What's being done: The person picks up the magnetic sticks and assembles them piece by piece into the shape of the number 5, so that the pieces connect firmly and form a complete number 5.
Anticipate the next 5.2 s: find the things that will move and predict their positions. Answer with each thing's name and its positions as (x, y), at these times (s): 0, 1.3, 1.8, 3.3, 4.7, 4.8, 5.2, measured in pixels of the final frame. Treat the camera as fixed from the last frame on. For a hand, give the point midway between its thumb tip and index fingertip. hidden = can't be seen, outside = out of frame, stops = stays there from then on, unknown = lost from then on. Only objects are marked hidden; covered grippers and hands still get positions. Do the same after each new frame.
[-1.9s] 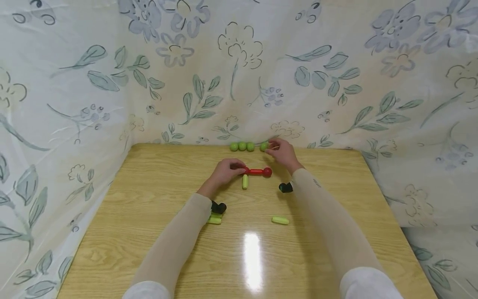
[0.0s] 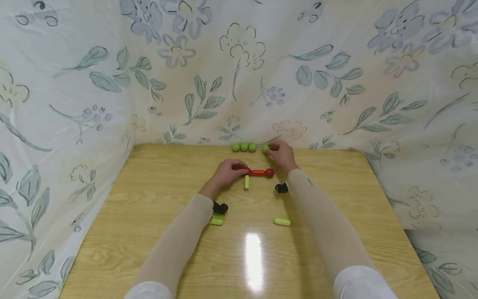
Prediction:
green magnetic ball: (266, 149) (273, 153) (274, 155) (278, 166) (270, 175) (268, 177) (262, 183)
right hand: (268, 148) (277, 152) (278, 153) (283, 164) (274, 176) (272, 177) (265, 183)

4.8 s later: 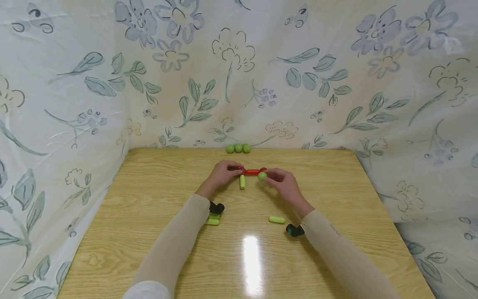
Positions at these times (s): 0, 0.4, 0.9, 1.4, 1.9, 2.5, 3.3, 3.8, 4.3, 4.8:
green magnetic ball: (262, 176) (256, 182) (249, 189) (245, 191) stops
left hand: (244, 169) (244, 169) (244, 169) (244, 169) (244, 170) (244, 170) (243, 166) (241, 177) (244, 192) (244, 192)
right hand: (266, 176) (259, 182) (252, 189) (248, 191) (247, 192) (247, 193) (255, 190) (261, 189) (267, 194) (274, 210)

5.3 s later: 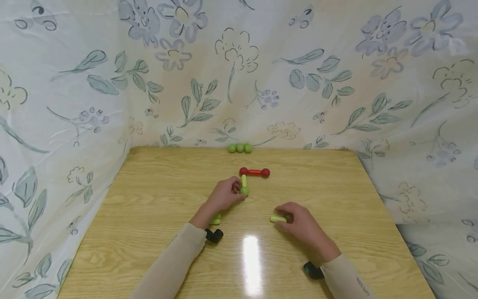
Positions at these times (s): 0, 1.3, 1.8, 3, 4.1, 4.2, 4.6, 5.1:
light green magnetic stick: (279, 218) (277, 209) (272, 202) (260, 195) (255, 194) stops
right hand: (277, 218) (277, 212) (272, 204) (261, 196) (256, 195) stops

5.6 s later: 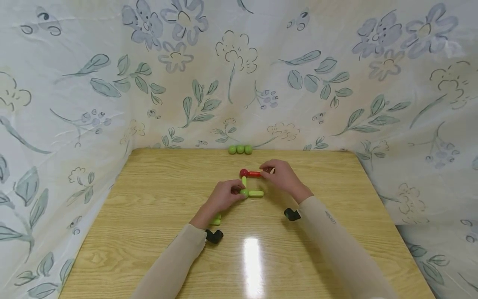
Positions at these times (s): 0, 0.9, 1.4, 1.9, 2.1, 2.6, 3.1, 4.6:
right hand: (262, 172) (256, 150) (253, 147) (250, 147) (248, 147) (250, 149) (252, 149) (259, 152)

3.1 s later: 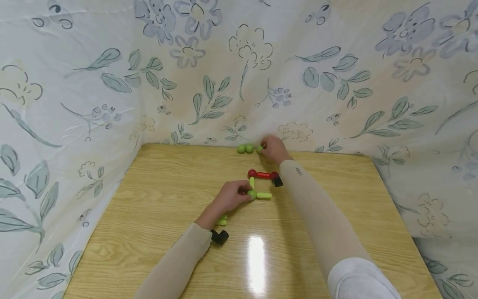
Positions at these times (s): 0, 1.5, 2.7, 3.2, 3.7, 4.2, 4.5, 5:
green magnetic ball: (261, 149) (267, 152) (275, 159) (279, 160) (280, 164) (285, 170) (286, 174) (286, 183)
right hand: (262, 149) (269, 152) (277, 158) (281, 161) (283, 165) (287, 170) (289, 175) (288, 184)

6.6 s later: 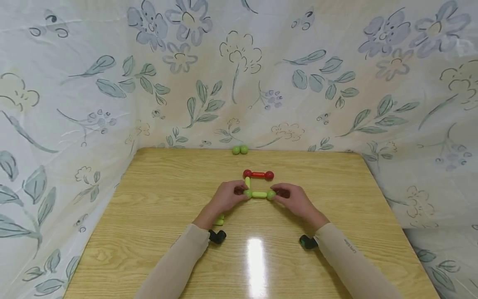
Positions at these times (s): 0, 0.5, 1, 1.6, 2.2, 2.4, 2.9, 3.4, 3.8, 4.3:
left hand: (250, 195) (250, 195) (252, 192) (252, 192) (252, 192) (252, 191) (251, 191) (248, 188) (246, 186) (233, 190)

